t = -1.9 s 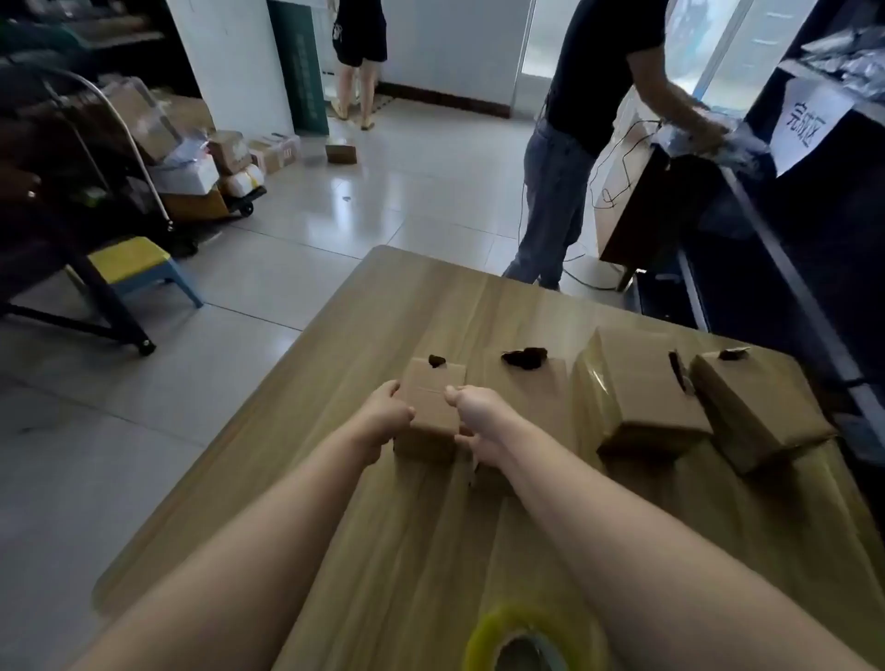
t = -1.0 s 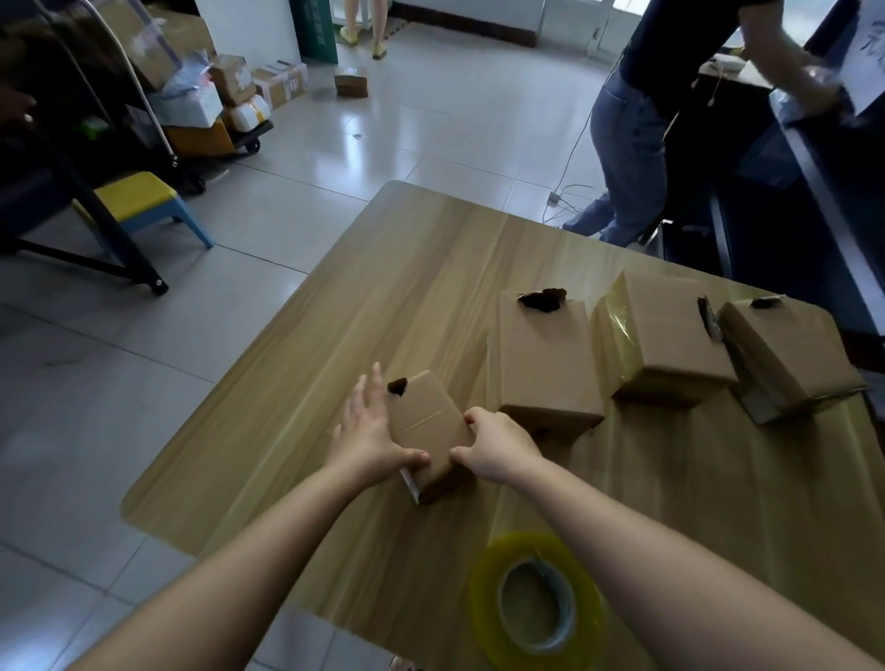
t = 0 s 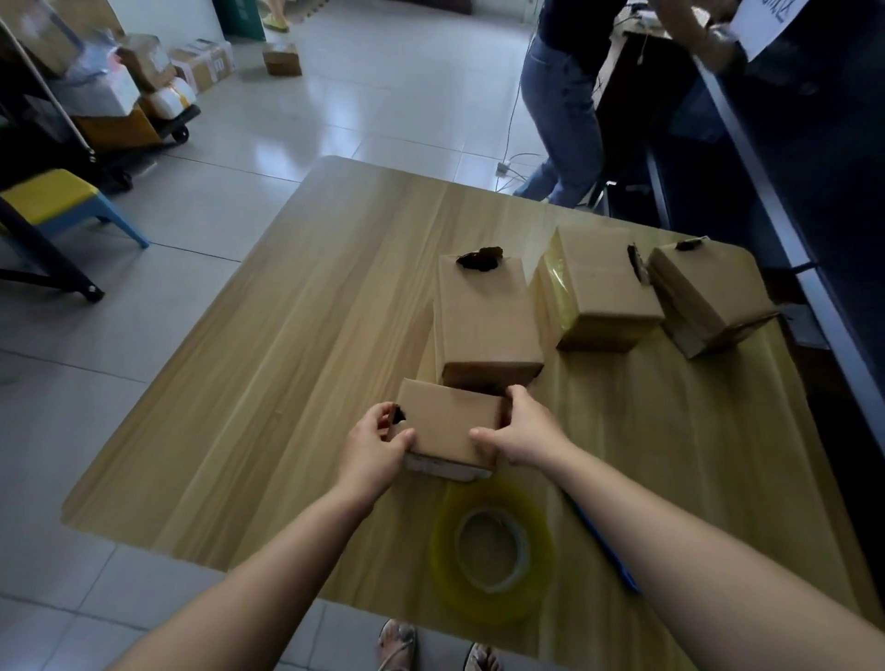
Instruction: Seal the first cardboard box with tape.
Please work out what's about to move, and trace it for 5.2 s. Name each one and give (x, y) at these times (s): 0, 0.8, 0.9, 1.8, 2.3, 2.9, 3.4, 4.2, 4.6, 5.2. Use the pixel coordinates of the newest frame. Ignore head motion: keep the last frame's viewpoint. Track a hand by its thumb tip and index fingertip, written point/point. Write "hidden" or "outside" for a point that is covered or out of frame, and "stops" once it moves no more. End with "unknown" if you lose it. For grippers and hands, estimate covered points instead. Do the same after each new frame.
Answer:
small cardboard box: (448, 427) (460, 473) (468, 484) (466, 493) (465, 488) (469, 491) (464, 490) (450, 497) (457, 508) (457, 504)
yellow roll of packing tape: (491, 549) (569, 567) stops
left hand: (414, 427)/(396, 402) (422, 445)/(432, 415) (431, 452)/(446, 423) (444, 440)/(456, 421) (445, 414)/(446, 422) (448, 420)/(450, 425) (457, 420)/(458, 417) (453, 437)/(445, 442) (456, 443)/(448, 450) (445, 458)/(444, 425)
right hand: (465, 428)/(499, 392) (572, 519)/(550, 496) (568, 523)/(552, 491) (459, 432)/(452, 419) (457, 425)/(458, 420) (452, 423)/(454, 417) (460, 426)/(459, 415) (462, 443)/(457, 425) (461, 454)/(455, 437) (465, 454)/(450, 433)

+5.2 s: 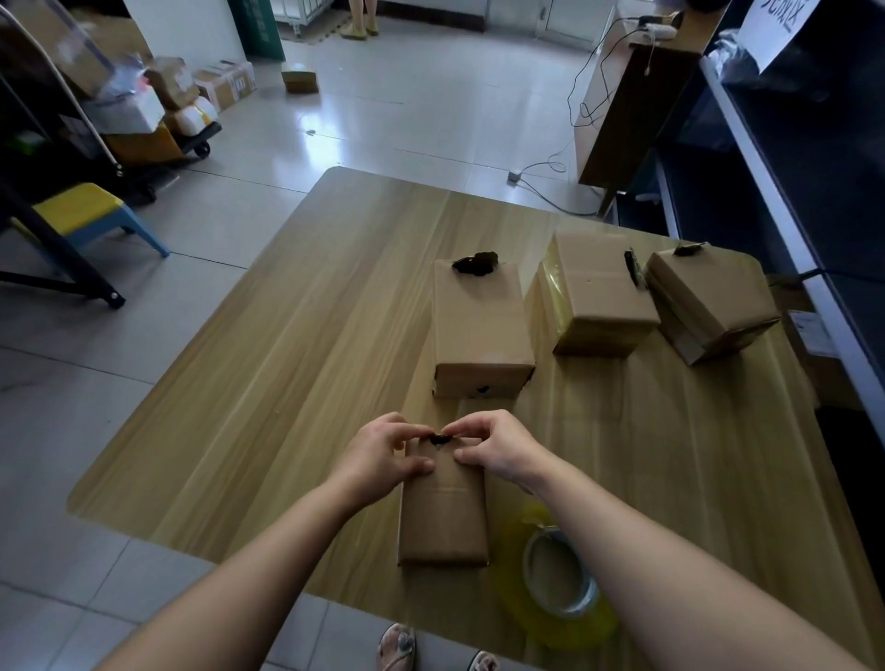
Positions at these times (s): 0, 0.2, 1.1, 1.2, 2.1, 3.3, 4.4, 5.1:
small cardboard box: (444, 504) (443, 505) (443, 510) (445, 508) (447, 513) (428, 526) (449, 539) (449, 539)
yellow roll of packing tape: (557, 573) (557, 573) (557, 573) (557, 573) (557, 573) (560, 561) (521, 417) (492, 398)
left hand: (434, 458)/(434, 426) (433, 460)/(437, 428) (438, 462)/(447, 437) (436, 463)/(441, 436) (428, 440)/(417, 449) (447, 438)/(428, 423) (531, 375)/(508, 322) (450, 329)/(475, 378)
right hand: (453, 454)/(440, 434) (452, 455)/(442, 436) (455, 442)/(442, 437) (455, 441)/(447, 435) (436, 439)/(440, 441) (498, 602)/(531, 579) (506, 373)/(496, 385) (520, 372)/(480, 367)

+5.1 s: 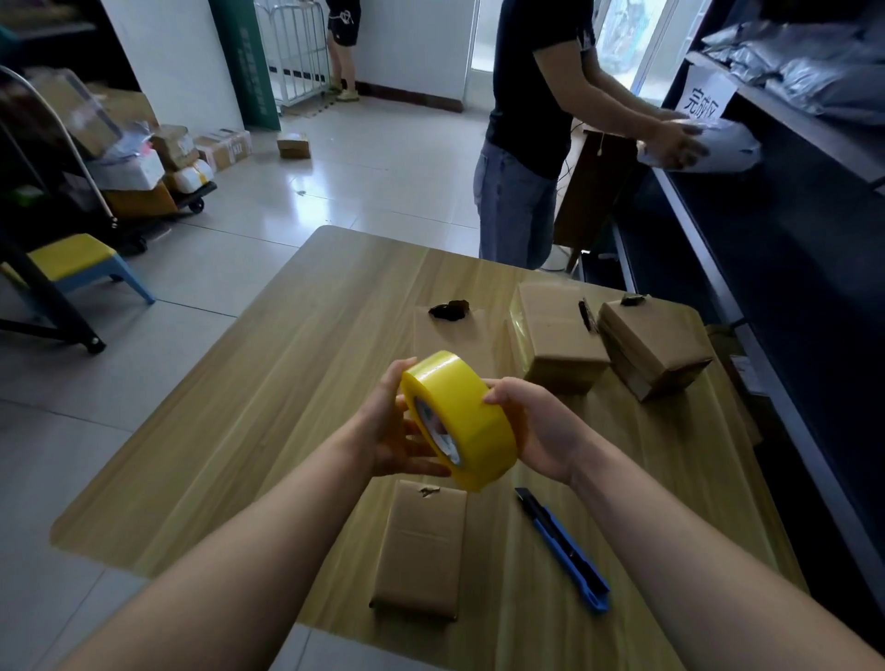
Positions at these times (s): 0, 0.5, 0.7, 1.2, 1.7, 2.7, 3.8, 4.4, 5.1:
yellow roll of packing tape: (459, 419) (466, 421) (461, 418) (462, 421) (465, 416) (476, 436) (460, 404) (481, 384) (510, 435)
left hand: (424, 362)/(446, 406) (493, 418)/(474, 355) (489, 400)/(460, 342) (449, 353)/(448, 379) (445, 384)/(444, 376) (438, 376)/(440, 375) (446, 340)/(453, 346) (432, 340)/(444, 341) (450, 385)/(444, 404)
right hand: (479, 392)/(448, 391) (508, 335)/(447, 396) (505, 326)/(451, 387) (454, 408)/(450, 393) (443, 397)/(450, 379) (461, 391)/(460, 393) (496, 376)/(509, 384) (483, 370)/(486, 394) (482, 378)/(498, 384)

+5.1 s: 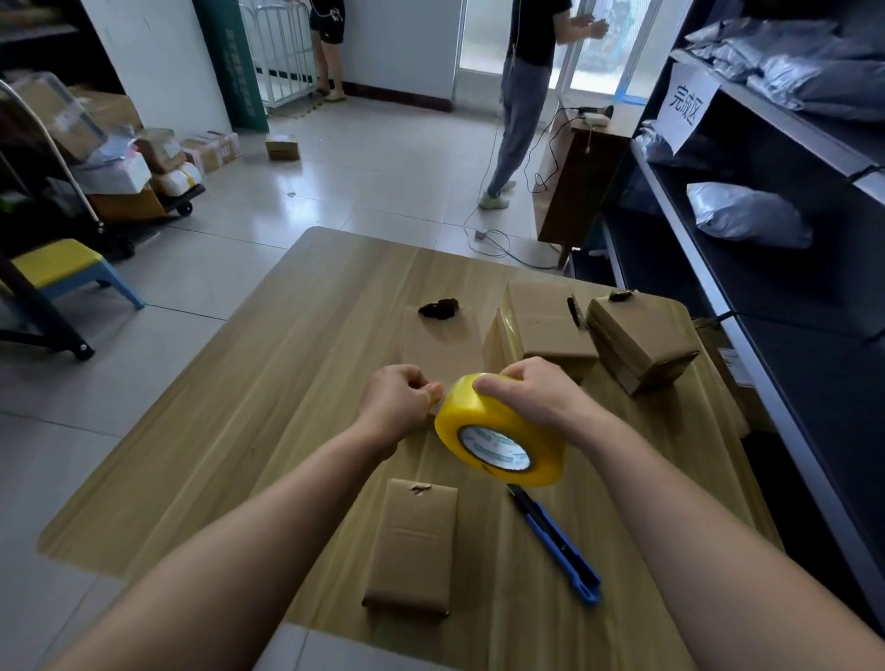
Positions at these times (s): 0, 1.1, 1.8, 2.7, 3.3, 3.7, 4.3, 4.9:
yellow roll of packing tape: (498, 430) (514, 515) (509, 529) (511, 530) (510, 531) (512, 529) (519, 527) (504, 548)
left hand: (439, 382)/(433, 401) (383, 466)/(380, 487) (377, 480)/(377, 498) (377, 484)/(378, 502) (383, 485)/(386, 507) (382, 488)/(378, 498) (408, 479)/(405, 467) (405, 469)/(405, 459)
right hand: (470, 375)/(487, 381) (460, 458)/(489, 472) (456, 475)/(487, 491) (456, 478)/(487, 492) (456, 479)/(485, 495) (455, 479)/(485, 494) (465, 477)/(496, 487) (458, 481)/(489, 511)

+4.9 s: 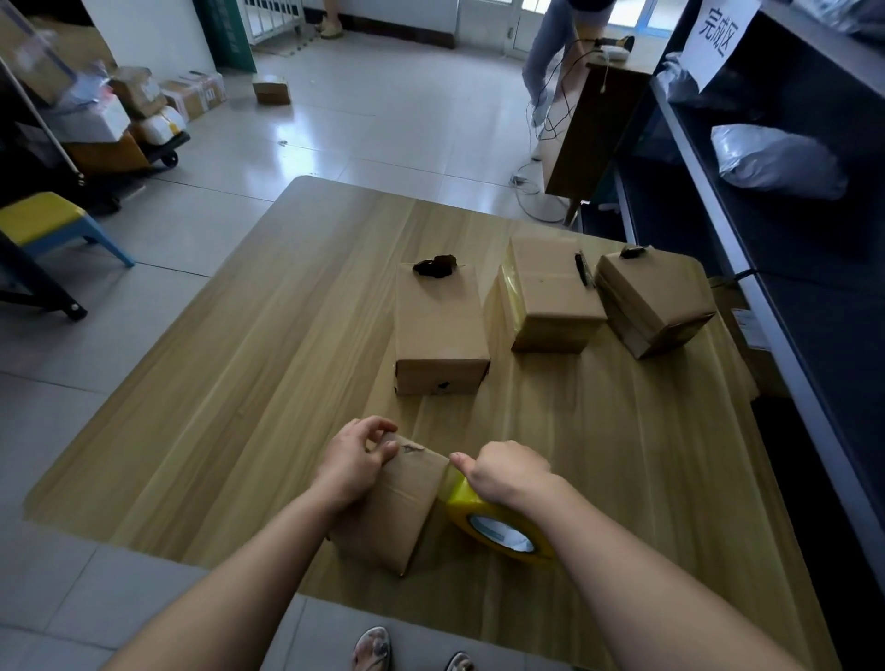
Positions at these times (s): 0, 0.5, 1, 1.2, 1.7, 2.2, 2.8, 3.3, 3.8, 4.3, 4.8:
small cardboard box: (393, 504) (372, 471) (363, 446) (363, 446) (364, 444) (360, 441) (358, 475) stops
yellow roll of packing tape: (499, 517) (467, 506) (441, 507) (443, 507) (430, 522) (433, 582) (440, 577) (436, 576) (431, 574) stops
blue utility knife: (556, 541) (556, 541) (556, 541) (556, 541) (556, 541) (556, 541) (556, 541) (559, 520) (460, 462) (477, 476) (467, 476)
left hand: (397, 436)/(398, 426) (396, 411)/(384, 400) (443, 475)/(415, 476) (445, 473)/(417, 466) (434, 459)/(399, 459) (434, 495)/(389, 491) (447, 506)/(422, 497) (446, 505)/(422, 492) (440, 504)/(415, 491) (439, 498)/(413, 489) (435, 494)/(410, 488)
right hand: (452, 449)/(485, 480) (439, 430)/(465, 447) (425, 435)/(440, 462) (417, 432)/(443, 430) (396, 446)/(392, 377) (396, 443)/(398, 379) (445, 421)/(453, 400) (536, 483)/(539, 481) (438, 445)/(440, 434) (420, 457)/(440, 453) (410, 462)/(431, 453)

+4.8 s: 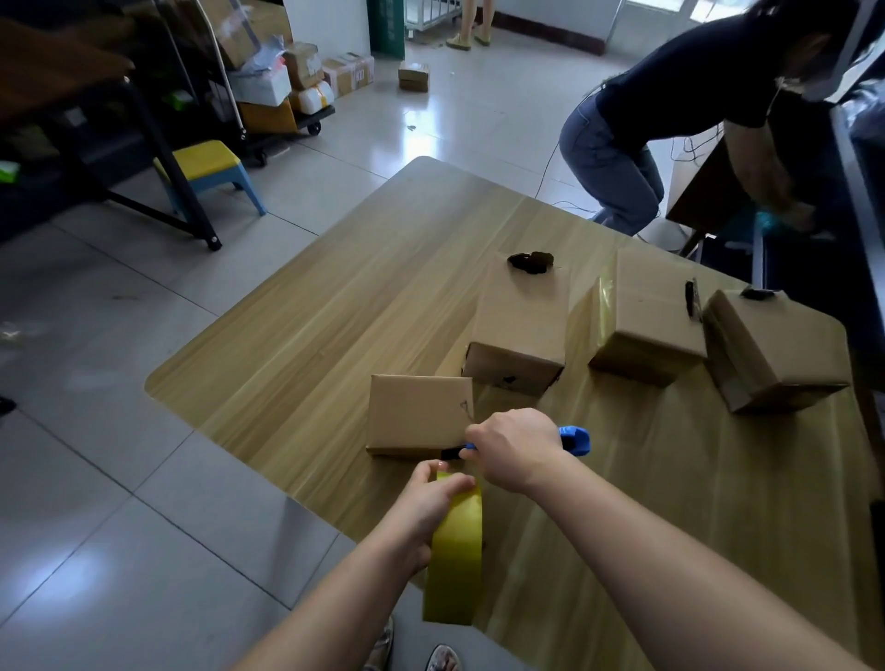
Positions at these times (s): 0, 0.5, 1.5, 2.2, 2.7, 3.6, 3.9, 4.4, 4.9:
yellow roll of packing tape: (454, 546) (447, 540) (445, 540) (446, 552) (438, 551) (428, 545) (414, 537) (431, 525) (458, 433)
blue utility knife: (523, 445) (523, 436) (512, 435) (486, 453) (513, 464) (530, 500) (522, 508) (524, 527) (524, 527)
left hand: (476, 478)/(453, 466) (471, 473)/(450, 461) (469, 468)/(444, 458) (475, 499)/(460, 470) (488, 512)/(475, 468) (471, 507)/(461, 470) (451, 493)/(442, 457) (460, 477)/(447, 445) (453, 381)/(439, 351)
right hand: (460, 440)/(482, 439) (469, 433)/(490, 432) (450, 429)/(474, 428) (440, 459)/(444, 440) (459, 467)/(469, 462) (496, 459)/(502, 466) (501, 509)/(504, 497) (472, 470)/(490, 486) (456, 412)/(454, 395)

